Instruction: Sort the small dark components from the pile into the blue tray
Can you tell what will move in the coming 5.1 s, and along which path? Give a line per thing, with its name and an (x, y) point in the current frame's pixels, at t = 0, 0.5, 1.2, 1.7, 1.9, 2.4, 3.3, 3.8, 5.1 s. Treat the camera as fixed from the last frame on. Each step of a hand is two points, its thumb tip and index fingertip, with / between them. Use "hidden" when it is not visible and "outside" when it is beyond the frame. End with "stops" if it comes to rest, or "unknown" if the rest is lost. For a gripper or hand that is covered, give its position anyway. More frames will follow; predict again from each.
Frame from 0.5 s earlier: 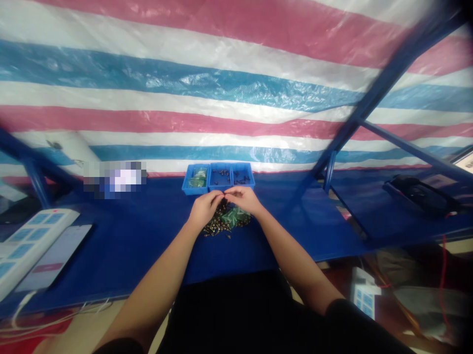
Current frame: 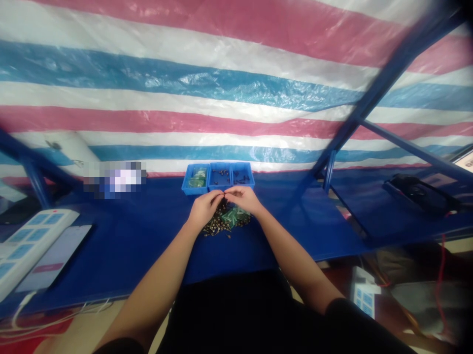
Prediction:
right hand: (227, 197)/(224, 193) (227, 197)/(225, 193) (227, 197)/(224, 193) (227, 197)/(224, 193) (227, 197)/(224, 193) (227, 197)/(225, 193) (227, 197)/(225, 193) (227, 197)/(225, 193) (229, 190)/(229, 178)

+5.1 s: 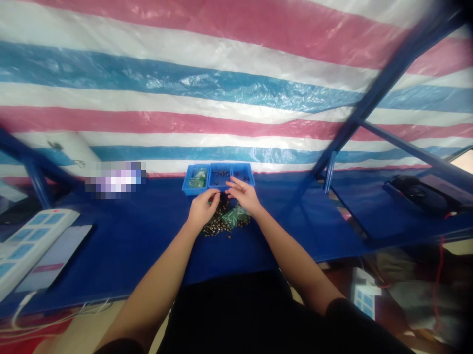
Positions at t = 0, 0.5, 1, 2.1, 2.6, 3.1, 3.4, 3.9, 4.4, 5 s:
left hand: (218, 196)/(220, 193) (214, 194)/(215, 190) (208, 190)/(205, 181) (211, 194)/(216, 189) (221, 199)/(223, 195) (224, 199)/(225, 199) (221, 197)/(222, 197) stops
right hand: (229, 190)/(229, 178) (230, 203)/(225, 202) (224, 204)/(220, 201) (222, 204)/(220, 205) (223, 196)/(224, 197) (226, 193)/(227, 195) (224, 197)/(223, 194) stops

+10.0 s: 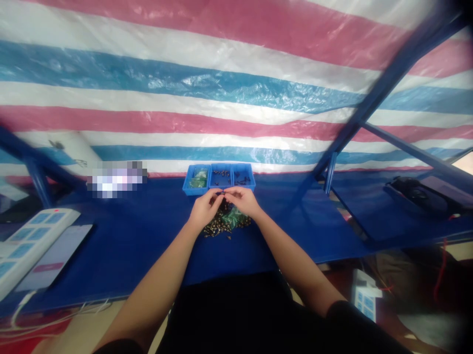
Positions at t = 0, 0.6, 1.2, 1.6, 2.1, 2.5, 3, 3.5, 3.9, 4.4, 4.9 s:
right hand: (225, 197)/(224, 192) (225, 196)/(224, 192) (225, 198)/(223, 192) (225, 197)/(223, 193) (225, 197)/(224, 193) (225, 197)/(224, 193) (225, 197)/(224, 193) (226, 197)/(225, 193) (226, 194)/(226, 182) (236, 197)/(232, 194) (232, 203)/(226, 198)

